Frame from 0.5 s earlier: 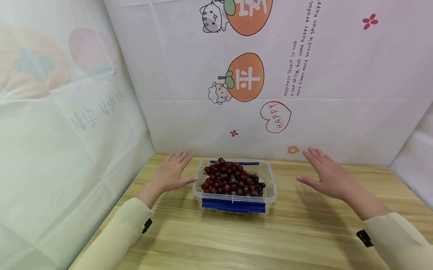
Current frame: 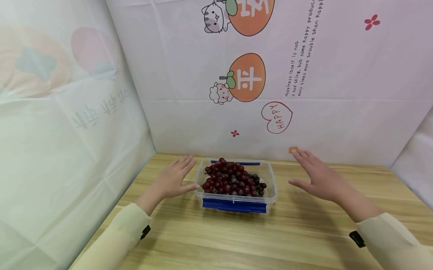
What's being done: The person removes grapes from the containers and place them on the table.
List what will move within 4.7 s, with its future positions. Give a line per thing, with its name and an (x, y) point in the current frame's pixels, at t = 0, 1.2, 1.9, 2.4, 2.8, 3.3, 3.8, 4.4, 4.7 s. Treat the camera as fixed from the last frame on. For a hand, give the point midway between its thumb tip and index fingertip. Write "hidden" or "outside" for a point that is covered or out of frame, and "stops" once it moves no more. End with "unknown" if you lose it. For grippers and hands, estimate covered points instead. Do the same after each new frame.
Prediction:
left hand: (202, 173) (206, 184) unknown
right hand: (295, 167) (267, 171) (250, 179) (241, 184) (237, 184) (236, 184) (235, 185) (236, 190) (236, 189)

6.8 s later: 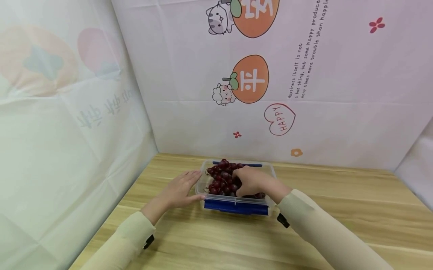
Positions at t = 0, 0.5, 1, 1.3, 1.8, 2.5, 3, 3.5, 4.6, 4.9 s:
long bunch of red grapes: (231, 186) (234, 184) (235, 182) (235, 179) (236, 177) (237, 175) (238, 172) (242, 167) (263, 148) (275, 145)
right hand: (239, 185) (241, 183) (241, 178) (242, 178) (242, 173) (243, 168) (244, 164) (247, 160) (271, 137) (284, 134)

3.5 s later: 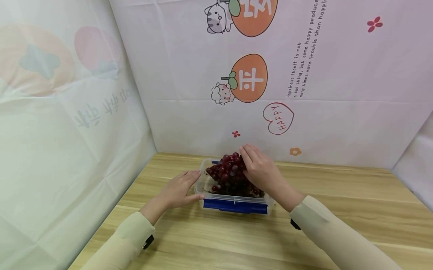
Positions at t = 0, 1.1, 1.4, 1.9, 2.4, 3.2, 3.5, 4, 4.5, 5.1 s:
long bunch of red grapes: (241, 167) (262, 148) (274, 144) (291, 144) (303, 148) (304, 159) (302, 161) (299, 165) (300, 168) (299, 172)
right hand: (246, 159) (270, 136) (283, 133) (301, 134) (313, 139) (313, 152) (311, 156) (307, 162) (306, 168) (305, 171)

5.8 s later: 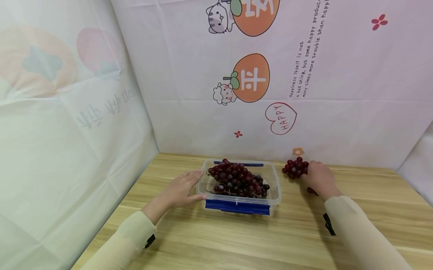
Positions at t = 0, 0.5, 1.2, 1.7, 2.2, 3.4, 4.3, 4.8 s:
long bunch of red grapes: (303, 174) (303, 175) (305, 178) (306, 179) (307, 180) stops
right hand: (312, 174) (311, 176) (314, 177) (313, 179) (311, 174) (295, 151) (265, 160) (251, 167)

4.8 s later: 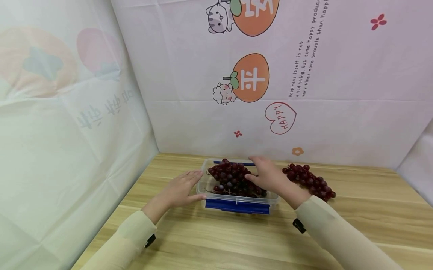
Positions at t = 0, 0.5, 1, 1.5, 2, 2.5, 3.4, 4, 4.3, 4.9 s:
right hand: (251, 167) (247, 171) (246, 172) (247, 174) (247, 176) (247, 175) (246, 174) (244, 163) (245, 161) (246, 160)

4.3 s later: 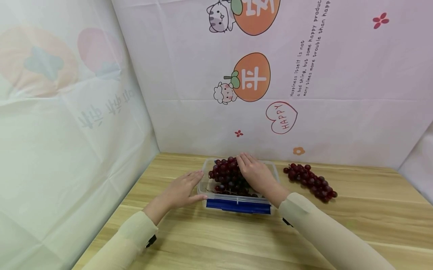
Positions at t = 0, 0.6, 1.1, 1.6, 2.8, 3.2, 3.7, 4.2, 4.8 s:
plump bunch of red grapes: (231, 170) (232, 168) (234, 165) (237, 164) (256, 147) (270, 141) (288, 135) (308, 133) (332, 135)
right hand: (246, 161) (247, 159) (248, 156) (252, 156) (275, 140) (290, 135) (310, 130) (331, 129) (360, 133)

